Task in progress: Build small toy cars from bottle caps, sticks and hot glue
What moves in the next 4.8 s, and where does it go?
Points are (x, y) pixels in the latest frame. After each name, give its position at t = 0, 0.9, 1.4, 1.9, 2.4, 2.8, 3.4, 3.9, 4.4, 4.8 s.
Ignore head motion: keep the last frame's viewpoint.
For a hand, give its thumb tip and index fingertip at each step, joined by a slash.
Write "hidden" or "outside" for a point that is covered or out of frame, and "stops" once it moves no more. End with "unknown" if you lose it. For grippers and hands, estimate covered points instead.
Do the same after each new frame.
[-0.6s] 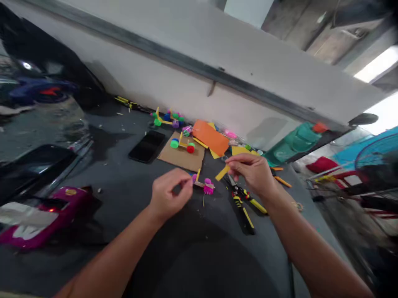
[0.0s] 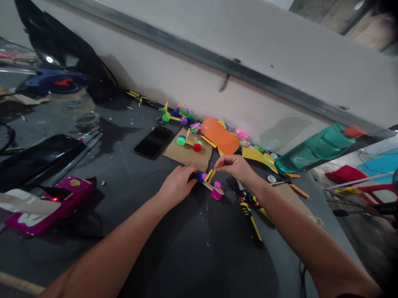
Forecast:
left hand: (196, 180)/(198, 176) (198, 190)/(209, 190) (196, 191)/(210, 190) (196, 193)/(211, 189) (197, 194)/(211, 189) (197, 194)/(211, 187) (198, 192)/(210, 187) (198, 193)/(212, 186) (197, 180)/(193, 182) (203, 185)/(205, 170)
right hand: (216, 170)/(217, 167) (215, 174)/(219, 166) (217, 176)/(218, 172) (217, 176)/(218, 175) (215, 178)/(217, 177) (214, 179)/(217, 178) (213, 178)/(216, 176) (212, 179)/(216, 175) (211, 179)/(215, 173) (209, 184)/(208, 182)

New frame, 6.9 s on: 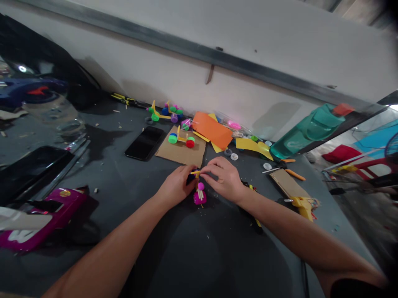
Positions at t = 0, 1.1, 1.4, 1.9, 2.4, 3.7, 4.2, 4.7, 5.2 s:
yellow hot glue gun: (303, 206) (306, 204) (307, 206) (297, 190) (239, 186) (224, 191) stops
left hand: (197, 180)/(199, 169) (198, 178)/(200, 167) (194, 180)/(196, 165) (196, 176)/(200, 172) (195, 181)/(198, 179) (194, 184)/(198, 183) stops
right hand: (204, 174)/(201, 173) (302, 209)/(312, 207) (298, 210)/(310, 215) (293, 200)/(279, 188) (237, 195)/(223, 191) (226, 201)/(222, 201) (226, 202)/(223, 202) (224, 202)/(224, 205) (226, 202)/(227, 203)

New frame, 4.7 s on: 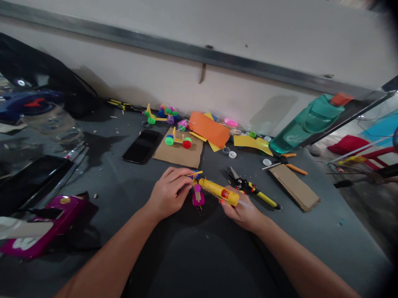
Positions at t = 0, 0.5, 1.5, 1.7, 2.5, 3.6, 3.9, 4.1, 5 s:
yellow hot glue gun: (220, 192) (222, 192) (221, 192) (220, 192) (222, 193) (306, 174) (329, 187) (303, 194) (300, 202)
left hand: (190, 185)/(194, 185) (190, 186)/(195, 185) (190, 186)/(195, 186) (190, 186)/(195, 186) (190, 187)/(195, 187) (191, 186)/(195, 186) (191, 183)/(195, 182) (193, 182)/(196, 181) (196, 179)/(198, 178)
right hand: (221, 202)/(222, 204) (223, 202)/(224, 203) (223, 202)/(225, 202) (223, 202)/(224, 202) (224, 203)/(226, 203) (321, 182)/(281, 179) (322, 198)/(314, 191) (307, 204)/(311, 197) (204, 181)/(202, 179)

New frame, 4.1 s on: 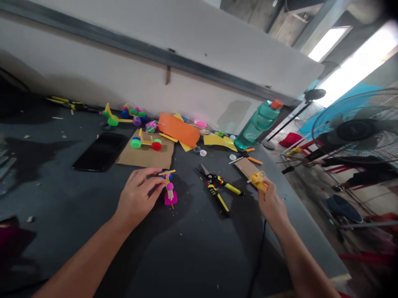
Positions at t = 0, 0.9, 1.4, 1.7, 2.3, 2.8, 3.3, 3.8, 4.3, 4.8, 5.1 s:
left hand: (162, 184)/(165, 183) (165, 181)/(167, 180) (158, 179)/(161, 168) (159, 186)/(165, 167) (165, 183)/(169, 173) (166, 182)/(170, 174) (165, 181)/(169, 175) (165, 181)/(169, 175) (166, 180)/(170, 174) (166, 181)/(170, 174) (160, 182)/(168, 171)
right hand: (261, 189)/(264, 183) (173, 181)/(171, 180) (172, 179)/(170, 180) (171, 180)/(170, 181) (169, 180)/(167, 181) (170, 179)/(168, 181) (169, 179)/(168, 180) (169, 178)/(170, 176) (167, 176)/(170, 174) (169, 175)/(170, 174) (170, 172)/(171, 171)

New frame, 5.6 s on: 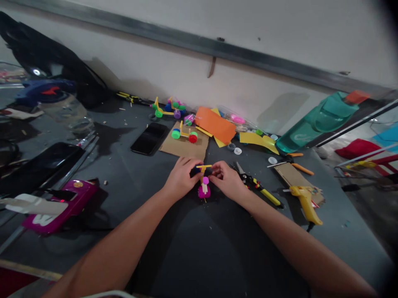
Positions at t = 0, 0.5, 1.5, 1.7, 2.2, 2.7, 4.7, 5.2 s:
toy car with pink and blue cap wheels: (204, 183) (204, 183) (200, 183) (200, 182) (200, 184) (205, 173) (167, 114) (167, 114)
left hand: (202, 173)/(204, 163) (200, 175)/(204, 166) (192, 176)/(204, 163) (191, 176)/(204, 163) (189, 176)/(203, 163) (182, 172)/(194, 158) (184, 165)/(191, 158) (186, 170)/(194, 163)
right hand: (210, 177)/(212, 170) (207, 180)/(210, 176) (215, 181)/(201, 181) (216, 180)/(202, 182) (199, 199)/(209, 185) (216, 181)/(217, 174) unknown

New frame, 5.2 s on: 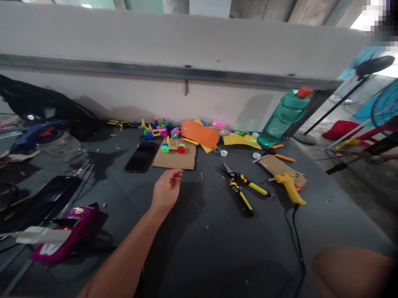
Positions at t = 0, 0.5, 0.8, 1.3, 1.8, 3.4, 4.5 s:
left hand: (176, 180)/(183, 172) (181, 177)/(186, 167) (185, 174)/(189, 170) (194, 175)/(196, 164) (176, 165)/(176, 169) (182, 172)/(188, 172) (186, 171)/(184, 175)

